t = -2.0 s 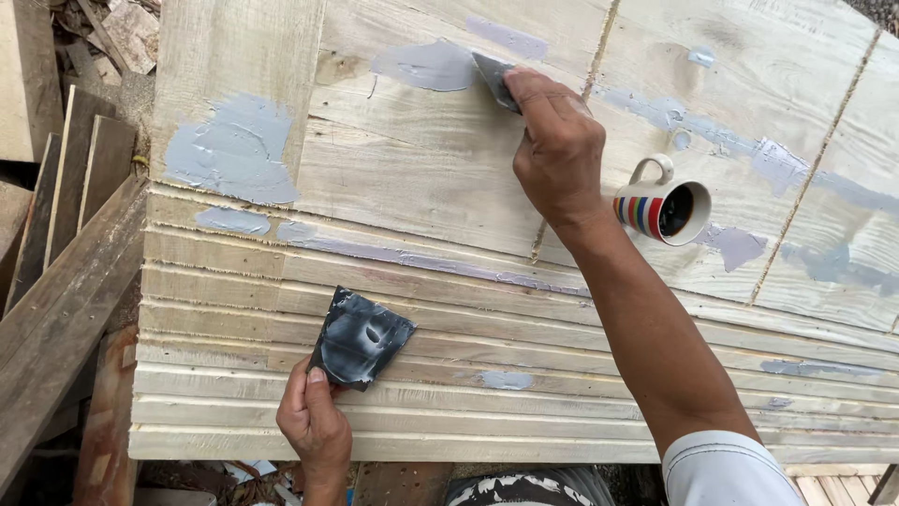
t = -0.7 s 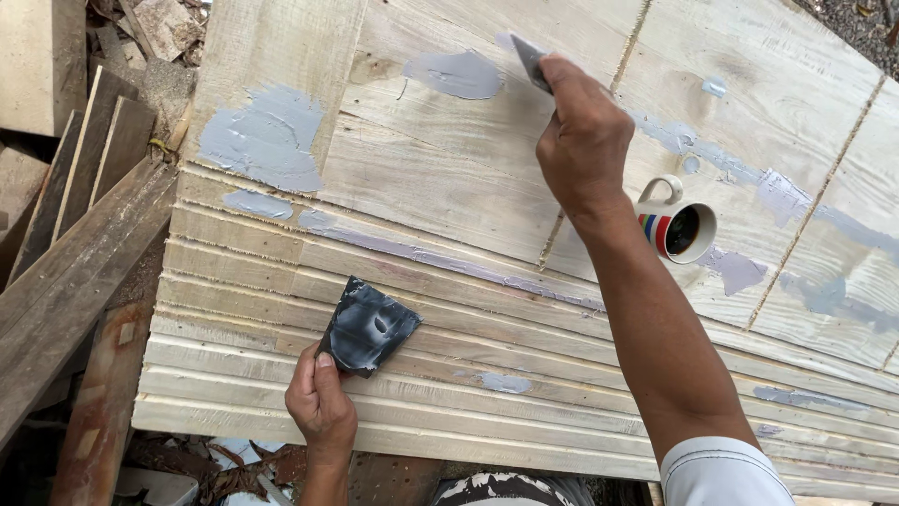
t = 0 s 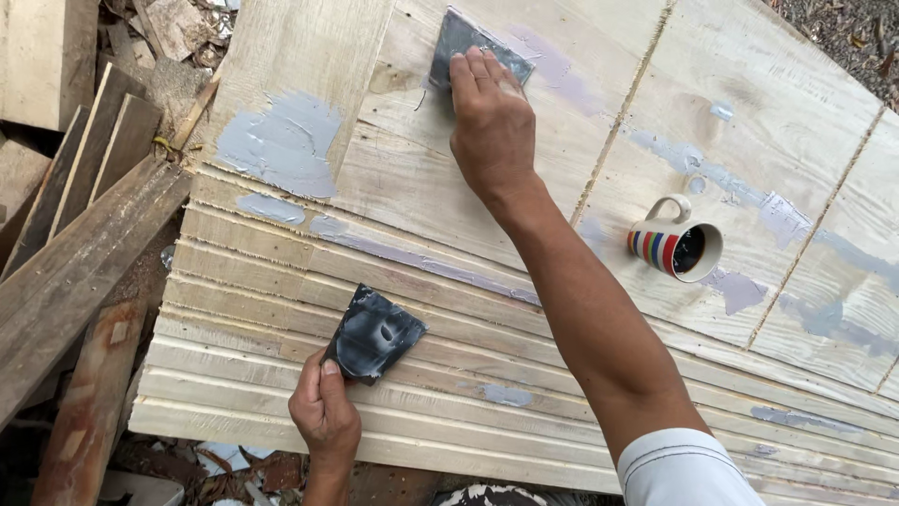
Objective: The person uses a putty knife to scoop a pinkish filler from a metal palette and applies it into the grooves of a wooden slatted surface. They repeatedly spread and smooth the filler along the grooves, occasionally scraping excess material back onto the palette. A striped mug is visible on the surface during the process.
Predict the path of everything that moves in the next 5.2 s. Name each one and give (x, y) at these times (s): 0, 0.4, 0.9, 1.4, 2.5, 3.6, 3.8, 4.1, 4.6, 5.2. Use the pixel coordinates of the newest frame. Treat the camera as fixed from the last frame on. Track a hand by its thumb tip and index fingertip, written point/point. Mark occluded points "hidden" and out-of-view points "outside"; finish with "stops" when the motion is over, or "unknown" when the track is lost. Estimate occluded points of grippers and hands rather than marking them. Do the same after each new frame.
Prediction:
dark metal putty scraper: (475, 52) (424, 51) (411, 38) hidden (486, 206) outside outside outside outside (511, 473)
filler-smeared metal palette blade: (374, 333) (375, 329) (374, 331) (369, 321) (376, 326) outside outside outside outside outside
left hand: (329, 355)/(344, 341) (326, 355)/(341, 339) (326, 351)/(342, 336) (324, 353)/(340, 339) (333, 354)/(352, 341) outside outside outside (444, 502)/(455, 502) (419, 480)/(432, 491)
right hand: (478, 71)/(466, 42) (476, 75)/(449, 46) (459, 45)/(434, 23) (573, 19)/(558, 36) (504, 230)/(492, 206) outside outside outside outside/(586, 456) (499, 465)/(521, 419)

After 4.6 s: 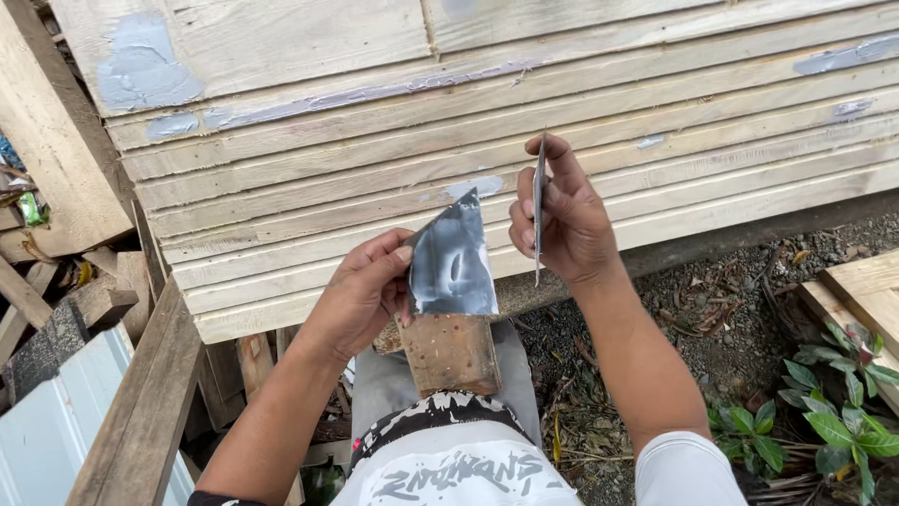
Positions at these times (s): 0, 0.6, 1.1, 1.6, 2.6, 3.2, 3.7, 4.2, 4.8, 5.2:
dark metal putty scraper: (539, 205) (480, 210) (487, 215) (470, 161) outside outside outside outside outside outside
filler-smeared metal palette blade: (452, 261) (417, 252) (394, 218) (350, 187) (276, 156) (278, 161) (282, 159) (284, 160) (291, 154) (305, 158)
left hand: (412, 249)/(430, 251) (371, 230)/(394, 241) (339, 196)/(369, 204) (309, 161)/(328, 163) (238, 166)/(249, 155) (247, 173)/(255, 158) (254, 171)/(261, 158) (255, 173)/(262, 157) (255, 163)/(260, 143) (270, 168)/(275, 145)
right hand: (553, 191)/(537, 146) (461, 204)/(473, 160) (486, 234)/(498, 193) (488, 162)/(477, 117) outside outside outside outside outside outside

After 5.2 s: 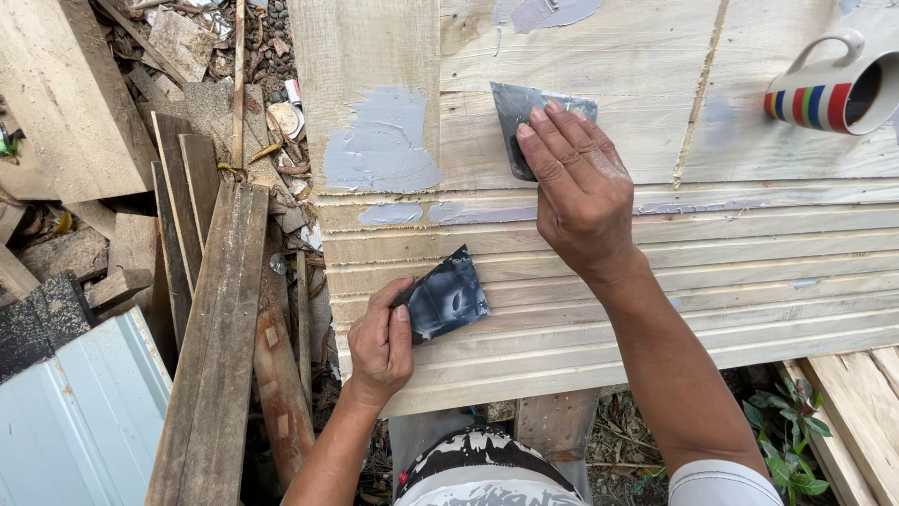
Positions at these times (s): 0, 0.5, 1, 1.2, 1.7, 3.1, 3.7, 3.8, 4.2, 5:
dark metal putty scraper: (534, 119) (567, 124) (549, 121) (535, 145) (756, 392) (759, 473) (763, 459) (752, 446) (793, 464) (783, 442)
filler-smeared metal palette blade: (444, 297) (439, 303) (439, 301) (439, 296) (398, 303) (721, 444) (758, 444) (776, 440) (800, 433) (830, 435)
left hand: (400, 303)/(406, 277) (396, 312)/(400, 288) (393, 312)/(399, 287) (394, 306)/(400, 282) (352, 325)/(360, 310) (726, 455)/(711, 429) (770, 442)/(756, 429) (789, 440)/(770, 425) (815, 435)/(791, 416) (850, 435)/(832, 415)
right hand: (550, 156)/(525, 130) (569, 158)/(550, 138) (543, 161)/(524, 139) (540, 180)/(522, 162) (762, 428)/(781, 397) (752, 492)/(767, 476) (757, 480)/(763, 463) (745, 468)/(750, 452) (787, 481)/(799, 466) (771, 465)/(779, 456)

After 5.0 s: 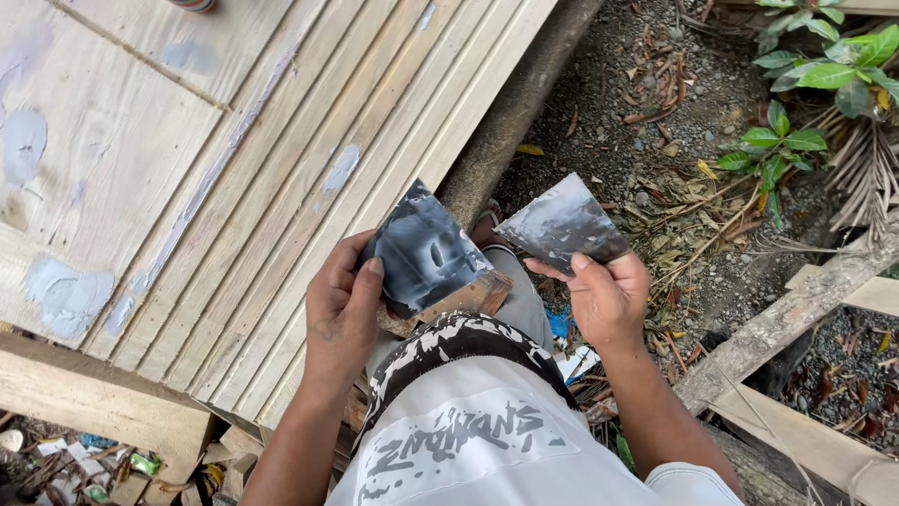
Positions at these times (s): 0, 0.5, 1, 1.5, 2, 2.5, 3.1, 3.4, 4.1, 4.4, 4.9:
dark metal putty scraper: (565, 228) (536, 271) (529, 269) (568, 230) (536, 191) (520, 226) (544, 191) (546, 200) (551, 210) (536, 226) (544, 232)
filler-smeared metal palette blade: (424, 249) (447, 248) (451, 262) (418, 265) (461, 285) (445, 280) (455, 286) (495, 308) (513, 334) (518, 334) (411, 291)
left hand: (379, 258)/(391, 236) (402, 260)/(413, 236) (396, 277)/(414, 250) (371, 261)/(386, 238) (420, 267)/(438, 246) (400, 266)/(418, 241) (410, 289)/(413, 257) (453, 309)/(450, 271) (467, 329)/(468, 293) (466, 326)/(466, 287) (367, 299)/(358, 259)
right hand: (580, 264)/(567, 250) (556, 294)/(545, 265) (551, 286)/(542, 262) (588, 242)/(595, 202) (550, 190)/(557, 113) (534, 225)/(539, 159) (535, 171)/(478, 158) (513, 176)/(482, 180) (528, 179)/(503, 184) (529, 191)/(502, 200) (512, 203)/(496, 224)

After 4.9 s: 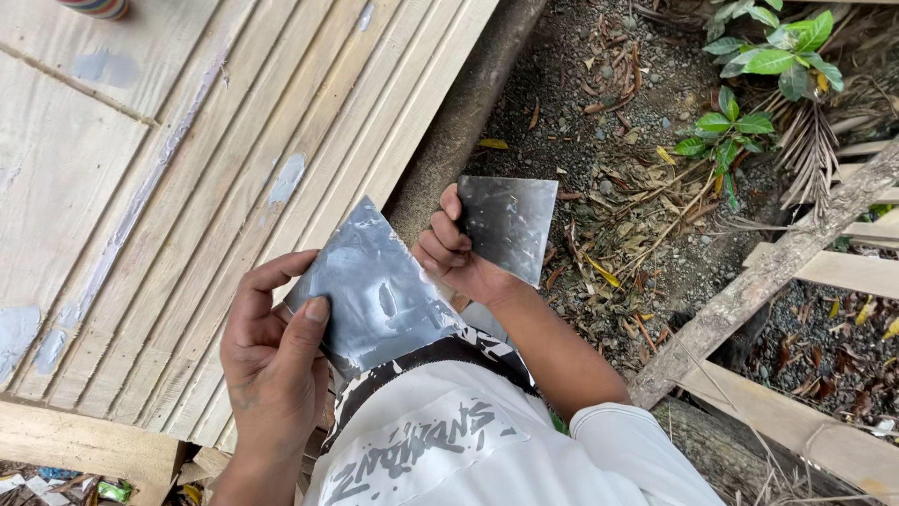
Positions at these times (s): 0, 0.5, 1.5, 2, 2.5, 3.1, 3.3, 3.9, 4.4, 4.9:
dark metal putty scraper: (508, 225) (508, 185) (504, 243) (510, 239) (498, 236) (492, 210) (519, 155) (486, 217) (481, 234) (464, 285)
filler-smeared metal palette blade: (371, 290) (365, 311) (394, 290) (420, 253) (434, 266) (432, 295) (409, 262) (379, 266) (384, 262) (384, 252)
left hand: (324, 300)/(314, 259) (318, 316)/(319, 284) (353, 301)/(347, 270) (373, 248)/(406, 213) (405, 257)/(451, 225) (401, 274)/(453, 254) (375, 231)/(401, 215) (341, 234)/(367, 216) (346, 228)/(377, 215) (339, 220)/(372, 204)
right hand: (476, 197)/(460, 219) (548, 184)/(529, 168) (530, 263)/(550, 285) (521, 203)/(525, 204) (495, 208)/(487, 205) (507, 177)/(504, 178) (550, 149)/(559, 150) (495, 195)/(482, 174) (488, 216)/(477, 198) (472, 270)/(457, 254)

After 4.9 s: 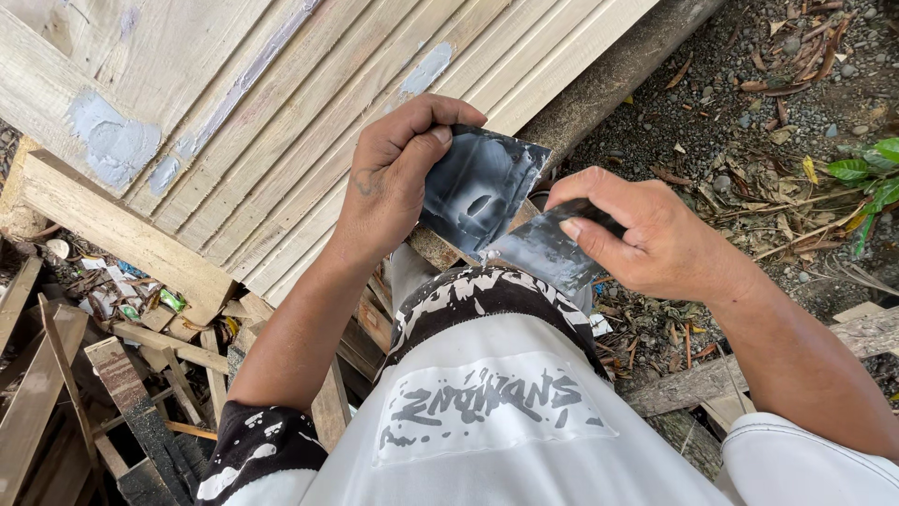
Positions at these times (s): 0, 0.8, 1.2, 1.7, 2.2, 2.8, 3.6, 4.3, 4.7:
dark metal putty scraper: (553, 247) (632, 132) (590, 93) (563, 20) (557, 1) (683, 152) (573, 222) (524, 224) (527, 222)
filler-smeared metal palette blade: (478, 188) (397, 130) (438, 106) (407, 90) (406, 96) (463, 130) (426, 228) (433, 239) (436, 232)
left hand: (437, 137)/(479, 126) (346, 109)/(362, 76) (395, 89)/(408, 55) (374, 78)/(381, 36) (376, 83)/(381, 44) (424, 112)/(442, 68) (414, 201)/(447, 178) (436, 225)/(460, 199) (435, 223)/(461, 197)
right hand: (568, 233)/(557, 210) (650, 127)/(658, 113) (610, 83)/(614, 76) (573, 24)/(580, 12) outside (712, 146)/(711, 134) (616, 206)/(618, 179) (548, 224)/(556, 211) (561, 217)/(574, 206)

